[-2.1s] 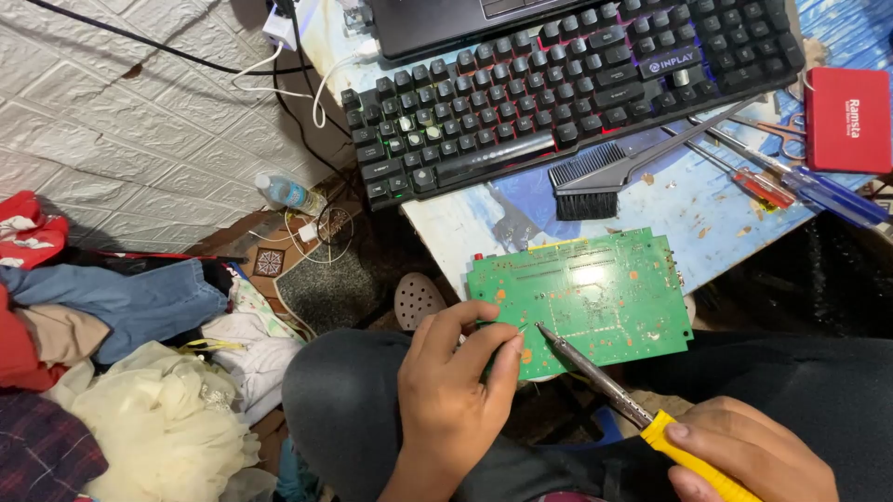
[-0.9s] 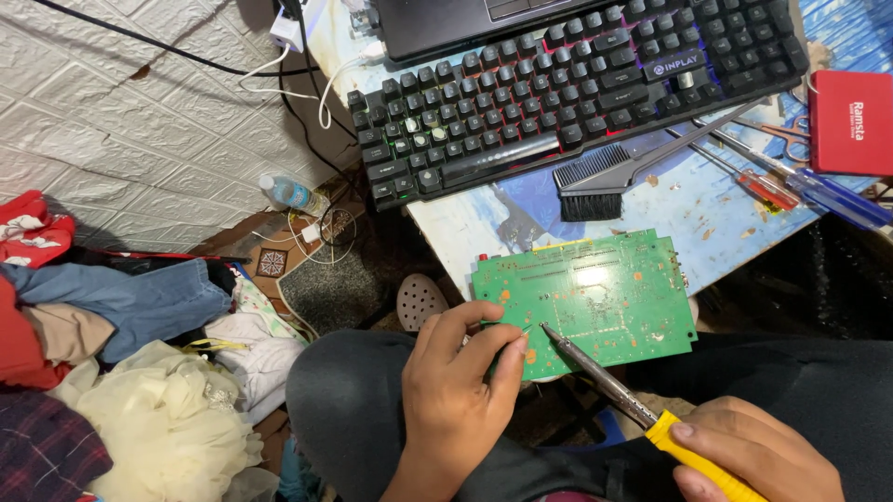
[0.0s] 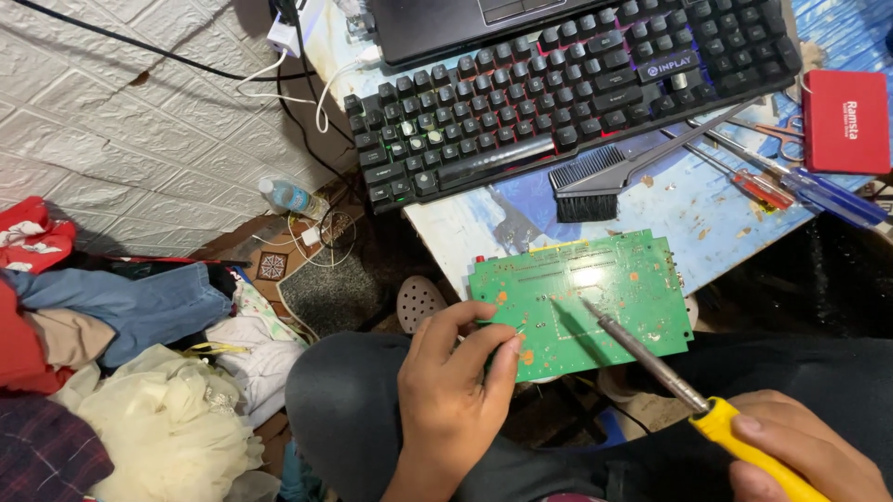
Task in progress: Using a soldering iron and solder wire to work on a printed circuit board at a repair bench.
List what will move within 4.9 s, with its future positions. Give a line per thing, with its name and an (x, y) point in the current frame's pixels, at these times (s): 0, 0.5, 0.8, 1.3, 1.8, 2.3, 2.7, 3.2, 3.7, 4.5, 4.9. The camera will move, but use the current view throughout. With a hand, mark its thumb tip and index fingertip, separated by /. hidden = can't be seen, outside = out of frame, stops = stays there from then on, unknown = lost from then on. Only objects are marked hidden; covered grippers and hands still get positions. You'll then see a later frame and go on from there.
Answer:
yellow-handled soldering iron: (713, 417) (808, 402) (862, 393) (792, 397) (788, 407) (761, 439) outside (888, 488) (821, 452) (755, 440) (799, 415)
small coil of solder wire: (518, 335) (480, 338) (472, 352) (580, 412) (703, 481) outside outside outside outside outside (653, 487)
left hand: (511, 340)/(512, 338) (480, 343)/(479, 341) (466, 356)/(472, 350) (624, 461)/(632, 453) (707, 490)/(700, 468) outside outside outside outside outside/(666, 493) (649, 489)/(646, 483)

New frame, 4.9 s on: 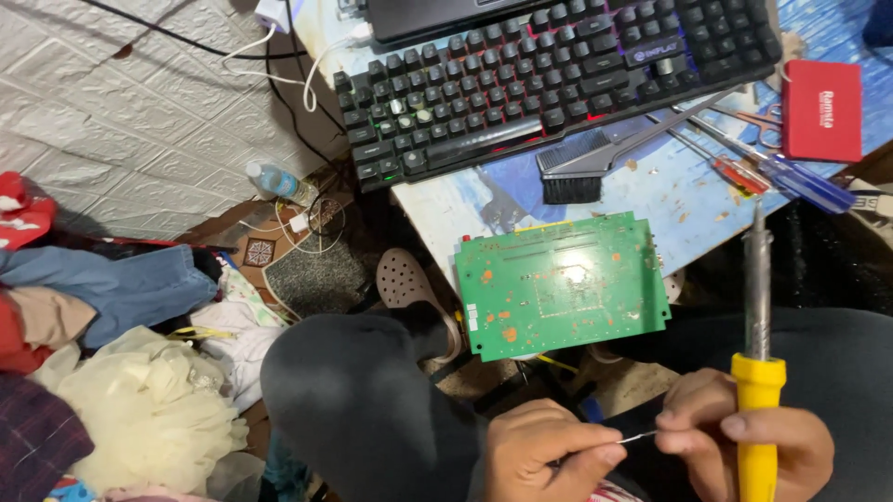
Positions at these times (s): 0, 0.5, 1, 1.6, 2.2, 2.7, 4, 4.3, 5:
yellow-handled soldering iron: (758, 371) (740, 377) (736, 385) (756, 384) (839, 360) (793, 343) (762, 299) (861, 242) (847, 324)
small coil of solder wire: (625, 441) (631, 450) (640, 457) (643, 455) (510, 400) (443, 340) (445, 283) (444, 277) (469, 277)
left hand: (621, 441)/(619, 437) (627, 451)/(621, 441) (634, 460)/(629, 450) (640, 455)/(631, 447) (508, 406)/(504, 400) (428, 351)/(431, 343) (436, 293)/(432, 282) (437, 290)/(434, 277) (463, 285)/(461, 280)
right hand: (674, 436)/(732, 425) (659, 462)/(715, 449) (657, 471)/(705, 458) (673, 461)/(724, 455) outside/(874, 392) (838, 420)/(815, 363) (781, 374)/(756, 322) (866, 312)/(862, 252) (843, 376)/(860, 366)

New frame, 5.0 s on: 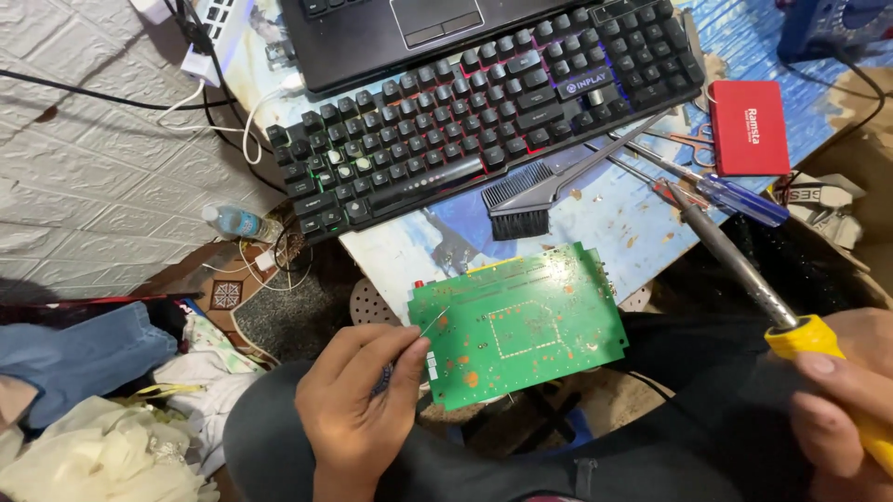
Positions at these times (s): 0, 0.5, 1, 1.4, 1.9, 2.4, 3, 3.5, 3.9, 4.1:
yellow-handled soldering iron: (802, 340) (717, 338) (608, 356) (607, 343) (596, 351) (570, 353) (562, 353) stops
small coil of solder wire: (424, 332) (406, 343) (384, 349) (370, 345) (376, 346) stops
left hand: (418, 342)/(417, 335) (401, 356)/(397, 342) (397, 334)/(397, 331) (382, 330)/(384, 327) (387, 332)/(388, 330) (391, 333)/(392, 329) stops
right hand: (804, 392)/(818, 384) (734, 409)/(724, 353) (655, 426)/(612, 365) (655, 400)/(617, 347) (646, 397)/(613, 337) (617, 386)/(587, 337) (610, 387)/(578, 338) stops

